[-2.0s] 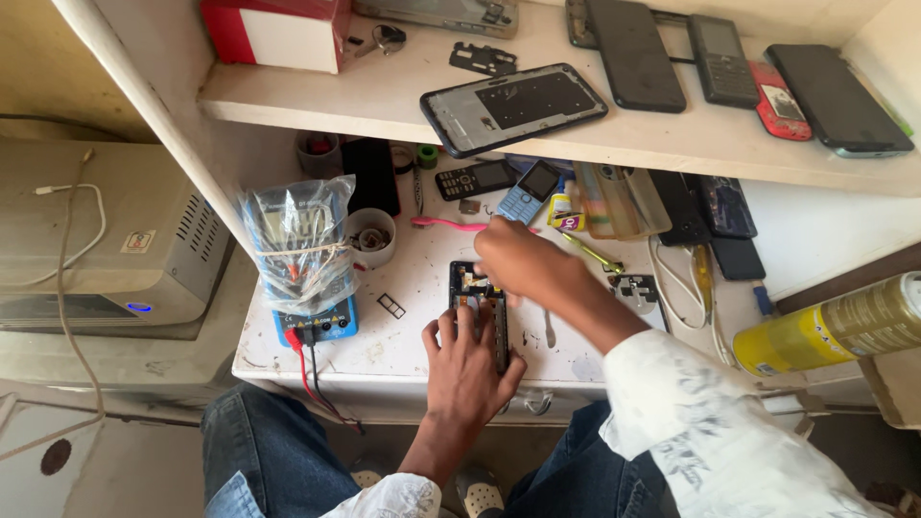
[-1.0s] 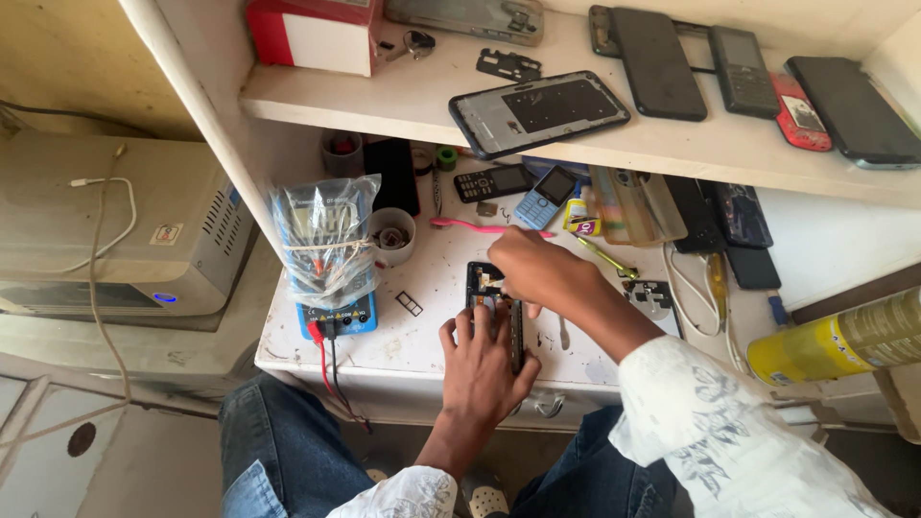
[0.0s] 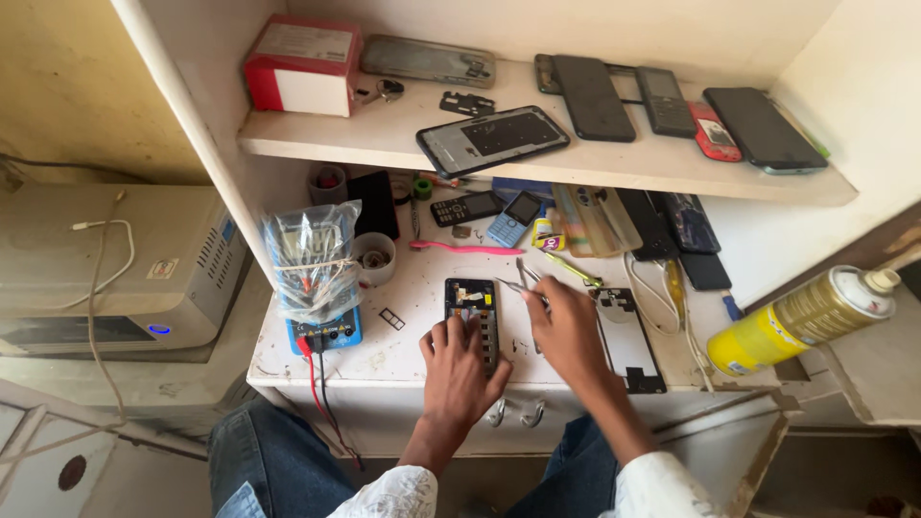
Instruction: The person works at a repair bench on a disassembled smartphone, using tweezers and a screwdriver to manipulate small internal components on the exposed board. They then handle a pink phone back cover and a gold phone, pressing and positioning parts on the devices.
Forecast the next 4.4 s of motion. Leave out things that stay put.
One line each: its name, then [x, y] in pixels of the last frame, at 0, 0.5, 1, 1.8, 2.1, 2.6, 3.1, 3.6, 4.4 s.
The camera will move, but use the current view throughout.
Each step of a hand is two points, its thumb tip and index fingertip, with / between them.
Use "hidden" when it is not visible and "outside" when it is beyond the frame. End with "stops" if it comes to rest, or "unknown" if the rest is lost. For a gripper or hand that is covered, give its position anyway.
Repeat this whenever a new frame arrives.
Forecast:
opened smartphone body: [476, 325] [476, 325] [476, 325] [467, 348] [465, 350] stops
metal tweezers: [525, 292] [550, 294] stops
left hand: [505, 360]/[472, 321] [472, 359]/[465, 317] [450, 402]/[452, 376] [459, 400]/[467, 418] [460, 401]/[469, 415] [462, 399]/[471, 407] [456, 400]/[466, 416] [463, 404]/[469, 417] [452, 415]/[461, 427]
right hand: [528, 298]/[538, 300] [556, 313]/[558, 306] [554, 317]/[558, 311] stops

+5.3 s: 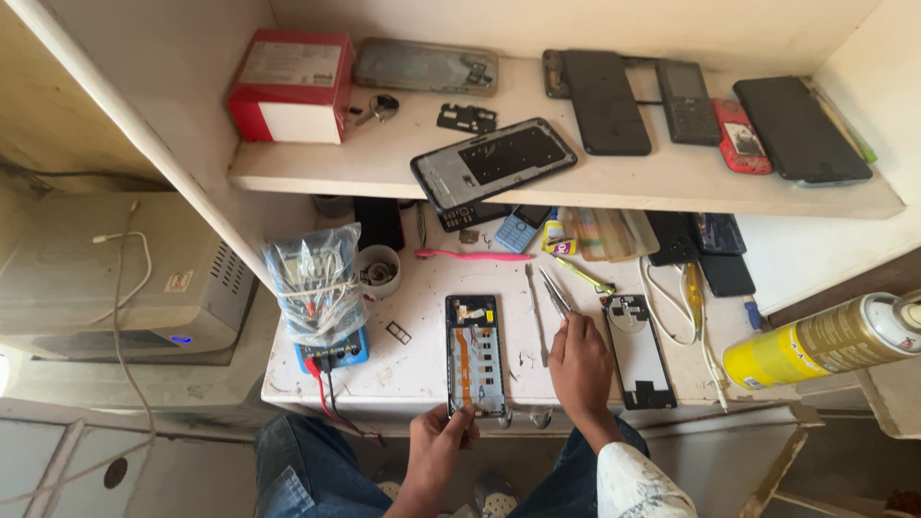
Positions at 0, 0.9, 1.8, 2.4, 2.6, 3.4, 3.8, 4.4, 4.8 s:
left hand: [468, 407]/[475, 423] [470, 331]/[447, 306] [465, 331]/[444, 300] [464, 339]/[454, 311] [465, 335]/[454, 312] [466, 326]/[460, 303] stops

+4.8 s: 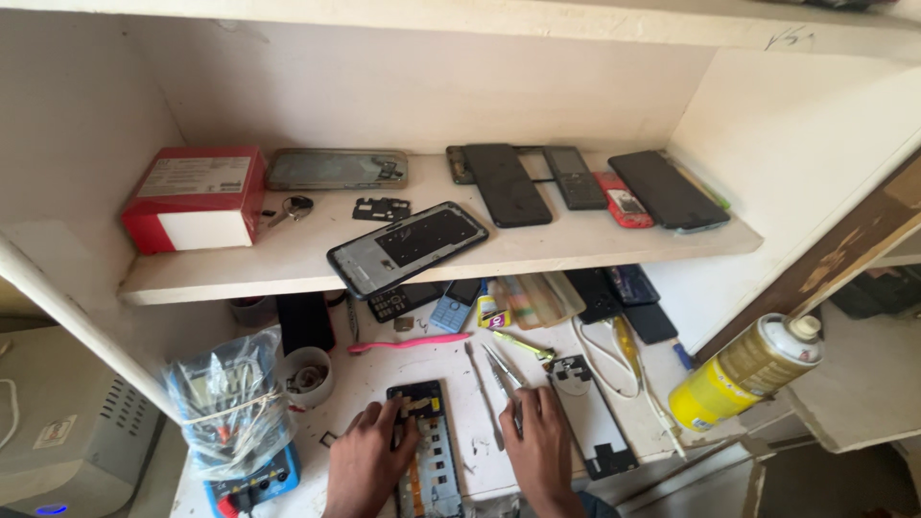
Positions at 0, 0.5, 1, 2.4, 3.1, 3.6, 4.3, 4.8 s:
opened smartphone body: [427, 450] [427, 450] [427, 450] [427, 450] [427, 450] [427, 450] [427, 450] [408, 479]
pink phone back cover: [590, 414] [590, 414] [589, 417] [566, 439] [562, 451] [553, 448] [462, 452] [439, 461]
right hand: [510, 407]/[518, 398] [589, 452]/[628, 413] [589, 478]/[605, 440] [600, 496]/[611, 459] [549, 411]/[571, 410] [551, 409]/[558, 411] [447, 401]/[464, 402] [409, 405]/[438, 415]

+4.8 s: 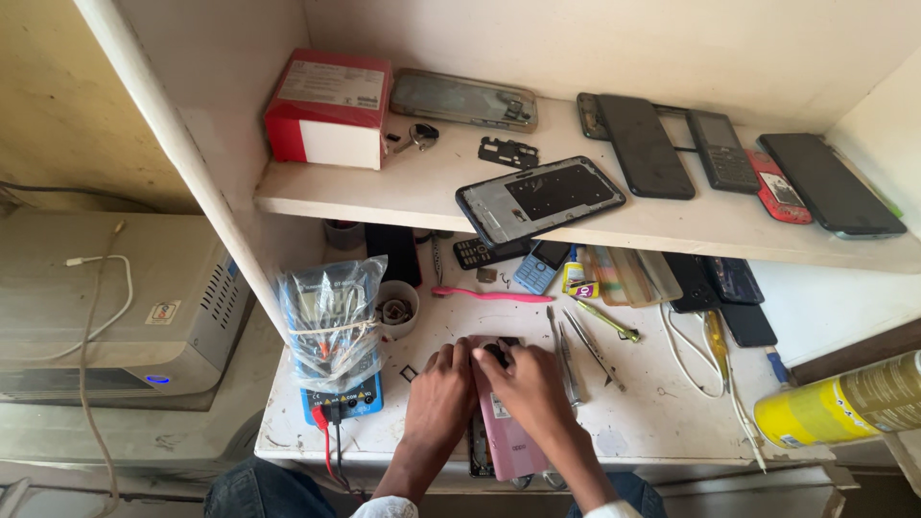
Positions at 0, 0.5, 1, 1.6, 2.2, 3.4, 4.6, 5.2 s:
opened smartphone body: [478, 424] [474, 410] [466, 411] [465, 410] [491, 402] [488, 398] [488, 417] [489, 429]
pink phone back cover: [508, 414] [502, 406] [495, 406] [492, 407] [491, 402] [488, 398] [488, 417] [492, 429]
left hand: [468, 376]/[463, 344] [476, 361]/[466, 341] [473, 364]/[468, 343] [473, 365]/[467, 365] [446, 414]/[444, 399] [449, 450]/[453, 449] [463, 473]/[473, 485] [481, 510]/[495, 513]
right hand: [481, 354]/[506, 369] [486, 484]/[501, 415] [472, 482]/[491, 426] [463, 479]/[476, 432] [501, 478]/[513, 439] [512, 482]/[509, 458] [512, 467]/[513, 446] [446, 431]/[477, 381]

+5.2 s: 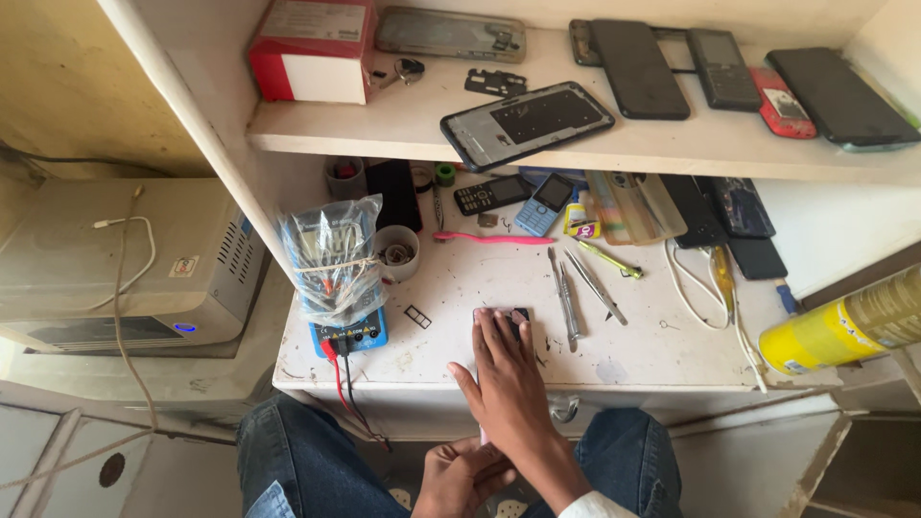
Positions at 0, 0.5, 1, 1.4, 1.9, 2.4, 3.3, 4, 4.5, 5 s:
opened smartphone body: [495, 367] [497, 377] [501, 380] [504, 381] [509, 378] [511, 377] [511, 377] [510, 373] hidden hidden
pink phone back cover: [498, 365] [502, 374] [506, 374] [508, 375] [510, 373] [511, 372] [511, 370] [523, 377] stops
left hand: [491, 442]/[504, 445] [488, 449]/[500, 446] [494, 446]/[504, 449] [489, 448]/[502, 447] [492, 445]/[505, 446] [497, 441]/[507, 444] [496, 439]/[509, 445] [494, 413]/[474, 421] [529, 361]/[525, 315] [523, 360]/[520, 312]
right hand: [452, 366]/[481, 321] [492, 376]/[524, 338] [504, 354]/[522, 317] [510, 338]/[521, 304] [534, 316]/[528, 306] [526, 315]/[537, 307] [526, 313]/[530, 304] [535, 307]/[530, 290] [546, 375]/[532, 333] [546, 375]/[532, 329]

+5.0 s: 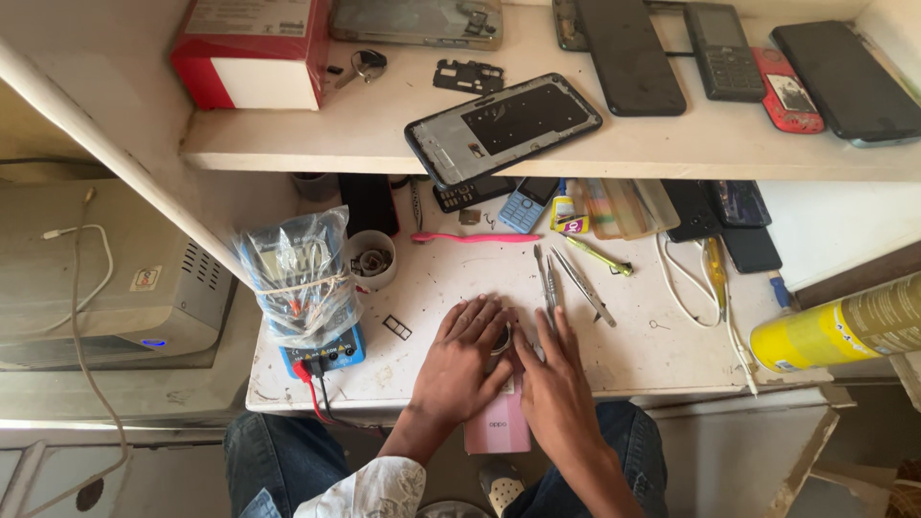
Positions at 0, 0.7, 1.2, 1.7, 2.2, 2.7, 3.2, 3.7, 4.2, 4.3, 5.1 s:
left hand: [508, 361]/[504, 309] [510, 359]/[510, 307] [509, 363]/[503, 307] [511, 364]/[500, 307] [515, 364]/[512, 316] [511, 358]/[501, 300] [509, 355]/[499, 297] [509, 356]/[499, 300] [508, 358]/[498, 302] [510, 357]/[498, 301] [493, 330]/[500, 298]
right hand: [532, 373]/[517, 326] [543, 372]/[520, 323] [546, 349]/[521, 314] [542, 361]/[514, 316] [530, 348]/[514, 312] [526, 345]/[513, 306] [544, 336]/[509, 306] [541, 325]/[519, 293] [528, 360]/[513, 321] [524, 358]/[511, 320] [537, 366]/[507, 317]

